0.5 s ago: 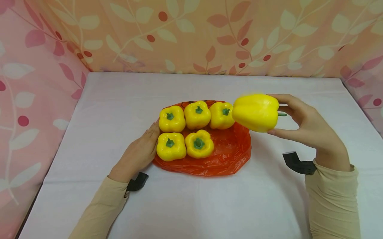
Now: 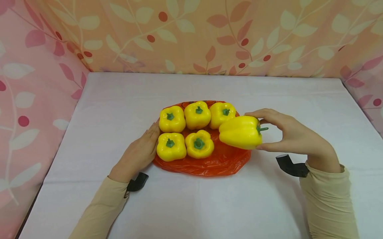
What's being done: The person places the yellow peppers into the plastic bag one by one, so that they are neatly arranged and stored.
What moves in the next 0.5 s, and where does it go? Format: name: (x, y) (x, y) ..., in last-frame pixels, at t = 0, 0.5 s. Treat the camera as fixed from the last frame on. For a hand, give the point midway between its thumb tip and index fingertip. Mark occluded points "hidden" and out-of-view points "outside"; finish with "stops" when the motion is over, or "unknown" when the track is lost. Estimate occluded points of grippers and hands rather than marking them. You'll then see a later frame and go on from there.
yellow bell pepper: (241, 133) (234, 140)
right hand: (252, 133) (241, 139)

